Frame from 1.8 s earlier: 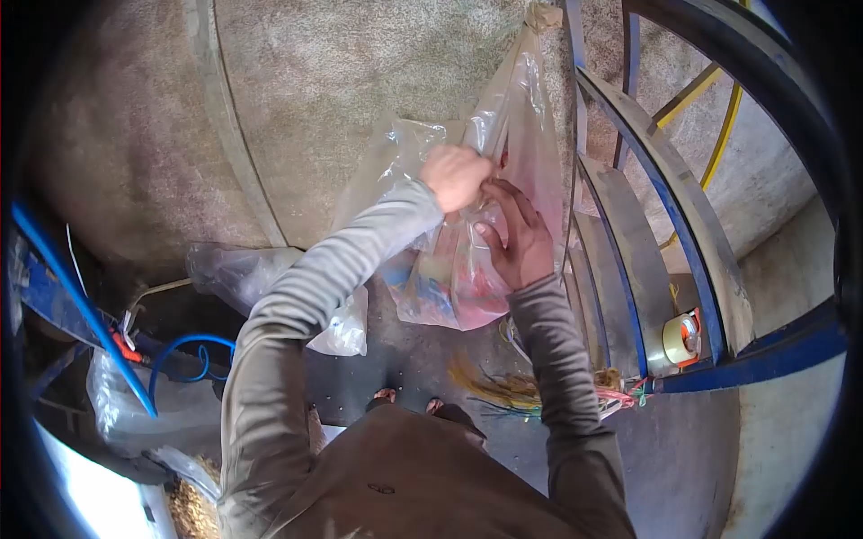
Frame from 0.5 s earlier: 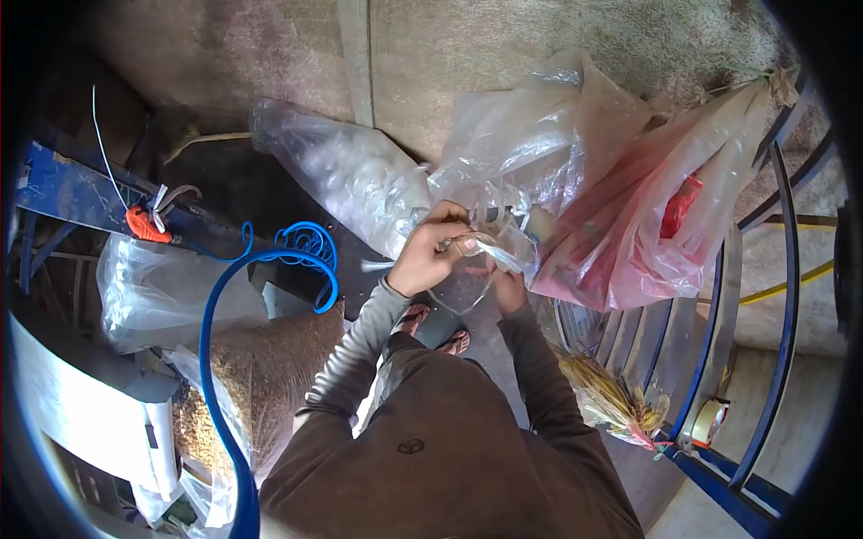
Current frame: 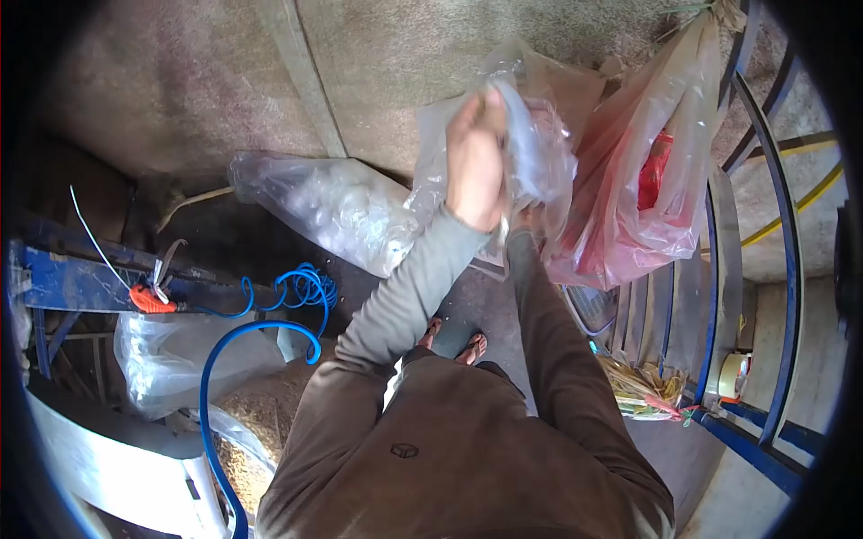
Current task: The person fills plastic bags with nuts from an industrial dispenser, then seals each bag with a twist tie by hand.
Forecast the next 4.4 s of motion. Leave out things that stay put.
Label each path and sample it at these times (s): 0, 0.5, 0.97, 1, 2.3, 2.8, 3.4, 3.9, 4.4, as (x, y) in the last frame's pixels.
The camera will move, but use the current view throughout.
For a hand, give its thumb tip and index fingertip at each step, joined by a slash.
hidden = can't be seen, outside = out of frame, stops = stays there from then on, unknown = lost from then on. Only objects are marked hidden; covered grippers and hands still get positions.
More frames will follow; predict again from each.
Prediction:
red plastic tie strip: hidden hidden hidden hidden hidden hidden (592, 388) (404, 535) (256, 530)
crumpled clear plastic scrap: (529, 146) (593, 124) (489, 215) (495, 214) hidden hidden hidden hidden hidden
large translucent plastic bag: (492, 162) (507, 199) (542, 198) (541, 195) (455, 155) stops
left hand: (501, 108)/(516, 103) (577, 105)/(579, 108) (513, 228)/(524, 220) (512, 231)/(523, 224) (654, 182)/(653, 174) (670, 185)/(666, 171) (610, 408)/(601, 394) outside/(412, 538) outside
right hand: (509, 210)/(503, 209) (544, 236)/(540, 235) (553, 276)/(558, 278) (562, 271)/(567, 273) (668, 332)/(668, 322) (634, 341)/(632, 326) (546, 363)/(538, 336) outside/(380, 522) (274, 534)/(260, 532)

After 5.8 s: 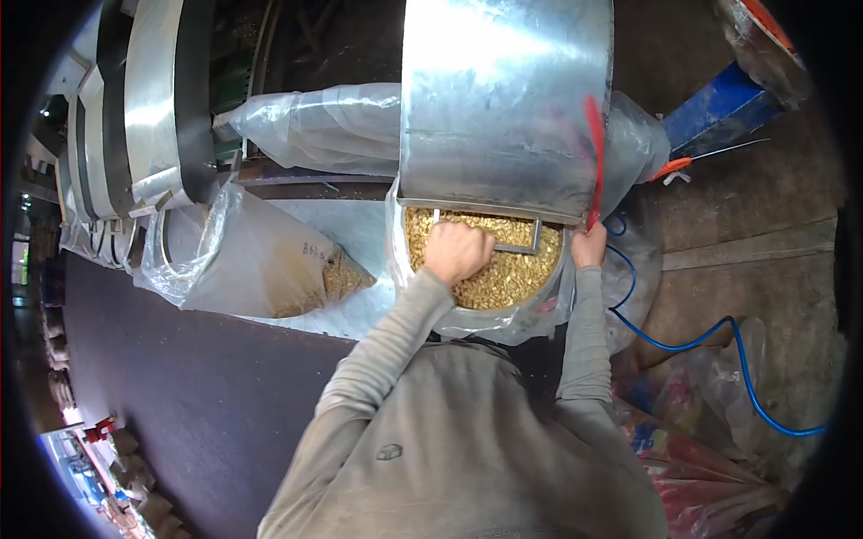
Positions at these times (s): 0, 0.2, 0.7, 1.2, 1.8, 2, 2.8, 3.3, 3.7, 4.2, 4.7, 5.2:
full clear bag of nuts: (488, 274) (488, 274) (493, 259) (481, 260) (483, 260) (479, 273) (476, 293) (470, 333) (446, 355) (456, 334) (459, 314) (443, 329)
red plastic tie strip: (596, 189) (608, 172) (608, 164) (580, 226) (594, 213) (592, 227) (602, 249) (602, 304) (619, 350) (605, 337) (567, 282) (536, 316)
metal chute gate with handle: (492, 247) (491, 245) (472, 250) stops
left hand: (491, 230)/(470, 247) (492, 231)/(476, 245) (395, 208)/(387, 206) (400, 170)/(390, 182) (393, 225)/(401, 230) (390, 250)/(396, 254) (408, 296)/(402, 286) (404, 355)/(403, 344) (339, 359)/(340, 346) (352, 379)/(350, 347) (363, 300)/(383, 295) (356, 289)/(347, 314)
right hand: (576, 218)/(581, 210) (573, 214)/(576, 204) (579, 190)/(577, 184) (563, 231)/(563, 238) (564, 240)/(557, 245) (566, 256)/(558, 255) (571, 288)/(568, 287) (568, 338)/(570, 337) (560, 383)/(565, 376) (534, 393)/(552, 375) (539, 331)/(541, 321) (537, 378)/(527, 365)

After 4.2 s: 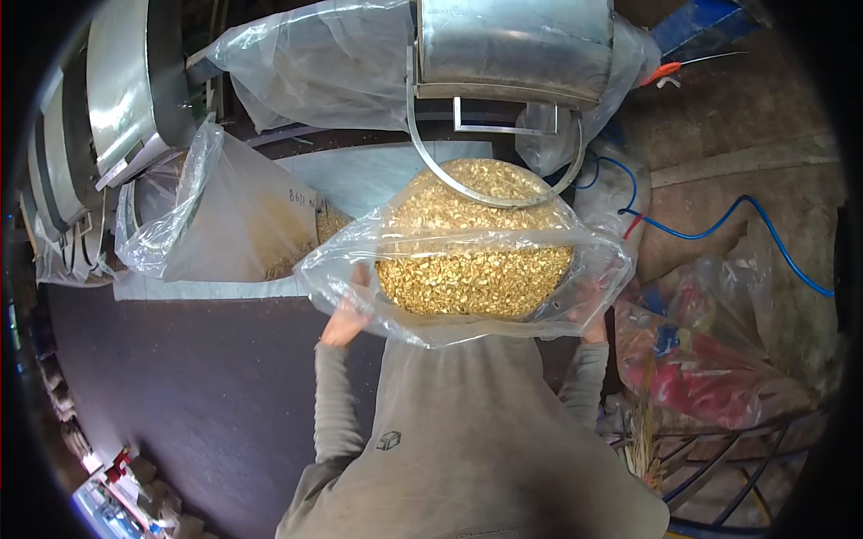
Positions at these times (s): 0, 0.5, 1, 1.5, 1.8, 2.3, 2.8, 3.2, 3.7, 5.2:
full clear bag of nuts: (472, 252) (490, 223) (447, 232) (410, 319) (417, 355) (420, 387) (499, 437) (533, 483) (527, 474) (556, 445)
red plastic tie strip: (631, 228) (587, 174) (563, 210) (462, 366) (452, 415) (406, 453) (506, 449) (547, 502) (555, 492) (573, 436)
left hand: (375, 313)/(365, 278) (382, 206)/(404, 198) (368, 203)/(361, 232) (315, 264)/(306, 283) (330, 303)/(321, 323) (383, 326)/(364, 332) (506, 296)/(492, 310) (571, 440)/(566, 438) (553, 514)/(540, 512) (544, 453)/(558, 445)
right hand: (571, 297)/(584, 275) (568, 226)/(566, 218) (577, 274)/(563, 263) (459, 426)/(454, 408) (434, 463)/(439, 451) (366, 483)/(374, 473) (487, 473)/(486, 470) (514, 528)/(523, 520) (513, 505)/(522, 501) (552, 449)/(557, 442)

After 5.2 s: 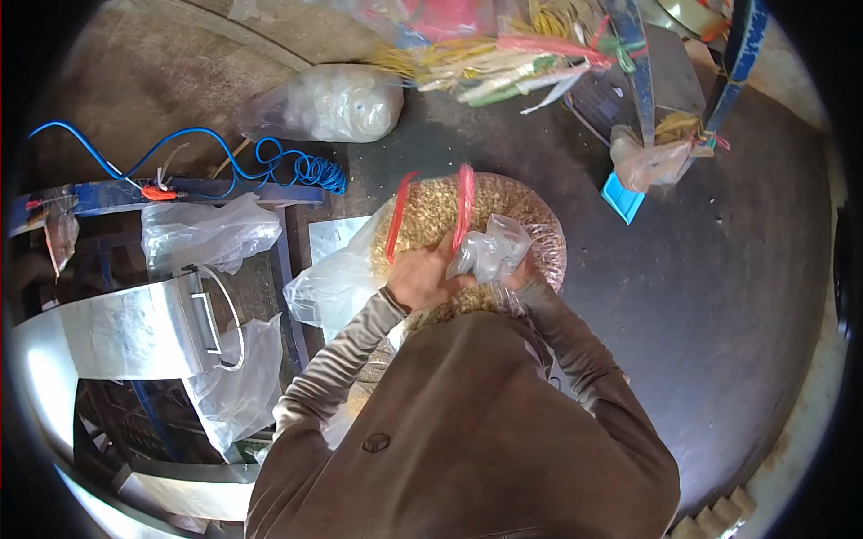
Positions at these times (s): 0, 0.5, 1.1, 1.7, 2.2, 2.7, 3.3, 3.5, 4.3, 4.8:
full clear bag of nuts: (465, 243) (451, 232) (435, 232) (432, 233) (429, 233) (419, 233) (413, 217) (405, 228) (439, 240) (436, 240)
red plastic tie strip: (464, 209) (506, 197) (418, 207) (443, 188) (269, 264) (360, 218) (427, 163) (418, 158) (349, 236) (443, 275)
left hand: (449, 277)/(453, 248) (468, 251)/(468, 237) (453, 254)/(449, 250) (438, 241)/(436, 243) (223, 269)/(218, 260) (426, 249)/(405, 222) (433, 235)/(432, 230) (432, 232)/(429, 223) (439, 259)/(390, 189) (462, 317)/(461, 302)
right hand: (478, 243)/(474, 231) (470, 226)/(457, 217) (443, 234)/(427, 219) (451, 214)/(436, 214) (438, 228)/(437, 223) (434, 232)/(424, 214) (417, 204)/(405, 191) (428, 230)/(416, 208) (426, 224)/(423, 195) (424, 226)/(426, 207)

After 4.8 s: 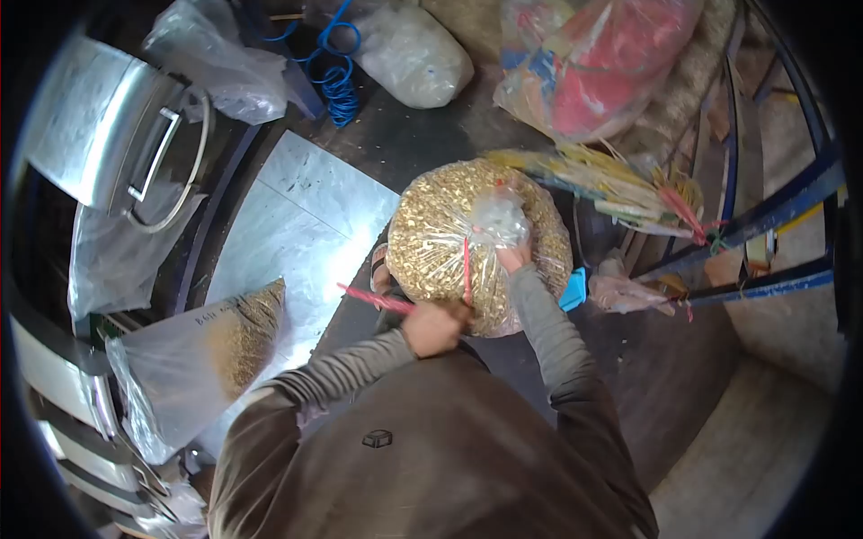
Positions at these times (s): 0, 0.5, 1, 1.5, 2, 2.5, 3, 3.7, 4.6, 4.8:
red plastic tie strip: (465, 280) (516, 302) (551, 284) (430, 197) (513, 274) (493, 283) (538, 222) (475, 245) (588, 300) (542, 233)
left hand: (460, 328)/(467, 314) (484, 353)/(492, 344) (559, 321)/(550, 317) (465, 209)/(455, 229) (551, 317)/(567, 301) (529, 297)/(538, 294) (553, 223)/(548, 231) (463, 256)/(464, 281) (603, 297)/(603, 292) (572, 207)/(569, 196)
right hand: (477, 227)/(488, 212) (480, 230)/(494, 219) (473, 241)/(480, 226) (505, 225)/(510, 221) (480, 229)/(503, 221) (471, 231)/(493, 219) (484, 260)/(500, 244) (503, 209)/(520, 202) (553, 277)/(546, 266) (545, 258)/(551, 256)

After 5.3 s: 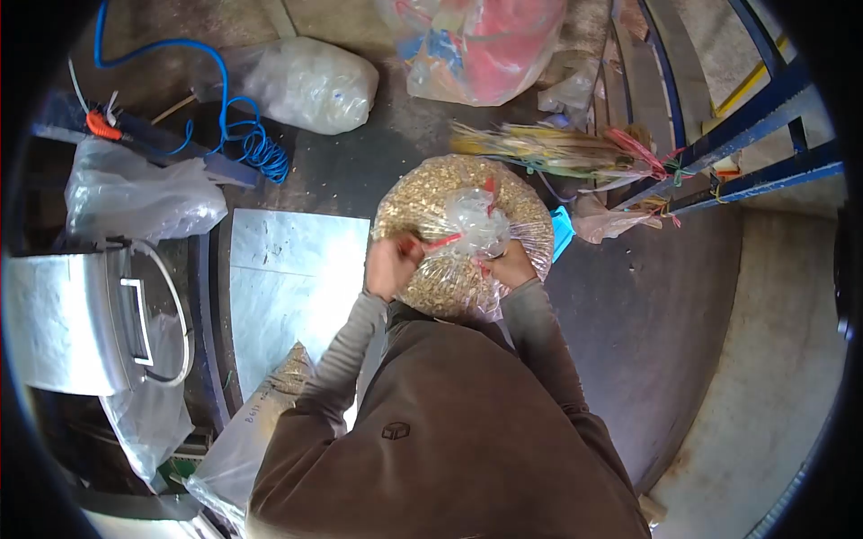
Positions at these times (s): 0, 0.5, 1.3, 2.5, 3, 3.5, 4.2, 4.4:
red plastic tie strip: (445, 243) (490, 249) (521, 232) hidden hidden hidden hidden hidden
partly filled clear bag: (249, 438) (249, 438) (249, 438) (248, 426) (251, 415) (257, 425) (256, 420) (249, 420)
left hand: (426, 249)/(421, 249) (491, 293)/(486, 275) (419, 437)/(411, 428) outside outside outside outside/(256, 538) (257, 538)/(254, 538)
right hand: (473, 258)/(473, 251) (514, 283)/(513, 279) (526, 293)/(531, 300) outside (284, 538)/(276, 535) outside (255, 535)/(249, 531) (250, 536)/(243, 532)

